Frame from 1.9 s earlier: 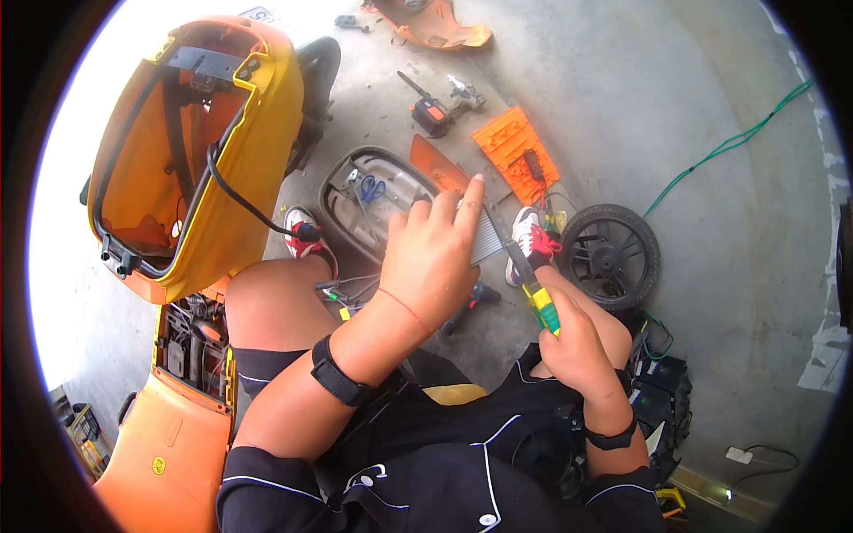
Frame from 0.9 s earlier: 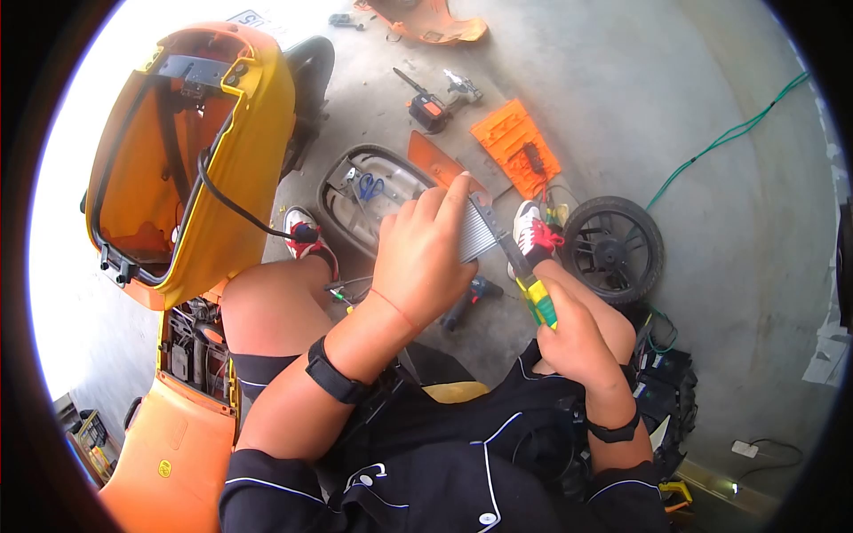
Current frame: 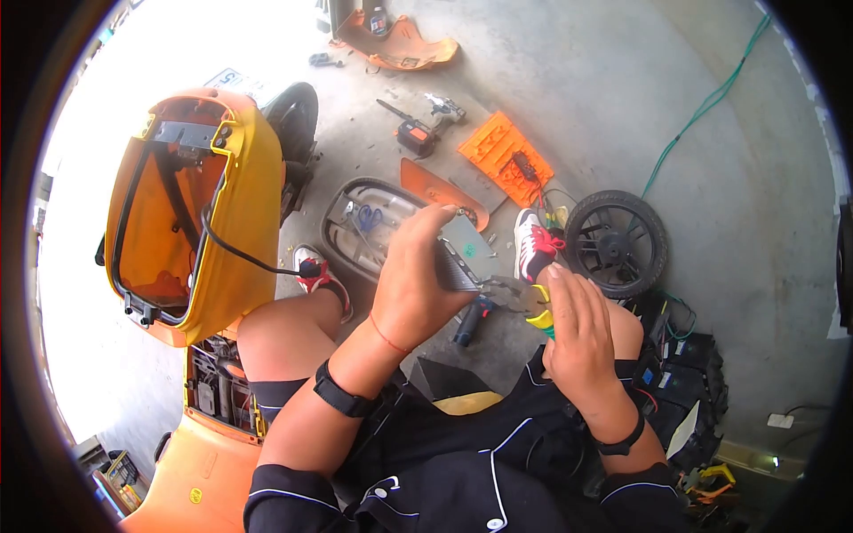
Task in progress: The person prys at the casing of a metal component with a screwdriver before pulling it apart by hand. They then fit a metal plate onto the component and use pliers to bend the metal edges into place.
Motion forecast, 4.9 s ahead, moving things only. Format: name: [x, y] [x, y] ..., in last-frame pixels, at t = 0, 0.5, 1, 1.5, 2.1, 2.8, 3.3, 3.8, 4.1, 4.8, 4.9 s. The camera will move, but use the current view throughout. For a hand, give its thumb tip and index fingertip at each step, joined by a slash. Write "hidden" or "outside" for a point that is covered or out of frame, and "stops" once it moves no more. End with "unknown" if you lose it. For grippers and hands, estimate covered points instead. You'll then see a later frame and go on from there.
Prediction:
silver ribbed metal controller box: [460, 253] [458, 254] [457, 249] [458, 255] [444, 268] [442, 267] [448, 264] [459, 266] [457, 265] [468, 265] [469, 267]
pliers with green and yellow handles: [525, 301] [525, 301] [526, 289] [521, 300] [520, 308] [504, 326] [516, 311] [527, 308] [515, 320] [527, 313] [528, 313]
left hand: [465, 285]/[451, 208] [461, 273]/[441, 203] [459, 269]/[447, 201] [468, 258]/[446, 211] [476, 257]/[429, 225] [473, 251]/[417, 227] [477, 257]/[439, 223] [481, 265]/[459, 221] [473, 261]/[444, 224] [479, 269]/[466, 222] [481, 270]/[465, 224]
right hand: [557, 316]/[553, 270] [541, 328]/[537, 275] [554, 297]/[547, 255] [547, 307]/[529, 261] [551, 299]/[545, 261] [519, 342]/[524, 291] [536, 314]/[530, 278] [555, 303]/[544, 267] [533, 332]/[534, 286] [555, 317]/[546, 275] [557, 319]/[547, 279]

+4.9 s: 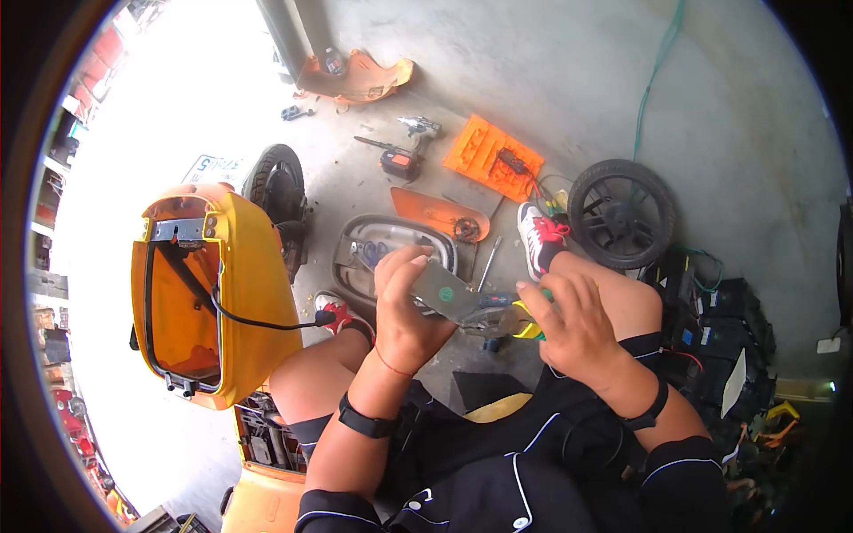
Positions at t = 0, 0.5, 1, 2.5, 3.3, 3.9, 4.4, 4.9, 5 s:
silver ribbed metal controller box: [444, 292] [442, 293] [442, 288] [448, 286] [448, 286] [457, 281] stops
pliers with green and yellow handles: [516, 320] [513, 319] [513, 316] [517, 320] [519, 314] [531, 315] [527, 316] [543, 322] [540, 325]
left hand: [463, 289]/[421, 258] [456, 293]/[424, 258] [451, 284]/[418, 252] [441, 310]/[409, 254] [434, 309]/[410, 262] [447, 305]/[428, 249] stops
right hand: [551, 318]/[523, 284] [546, 312]/[517, 283] [546, 314]/[517, 278] [534, 362]/[503, 325] [540, 350]/[504, 320] [547, 360]/[521, 320] [535, 355]/[514, 313] [541, 349]/[524, 308] [532, 341]/[517, 307]

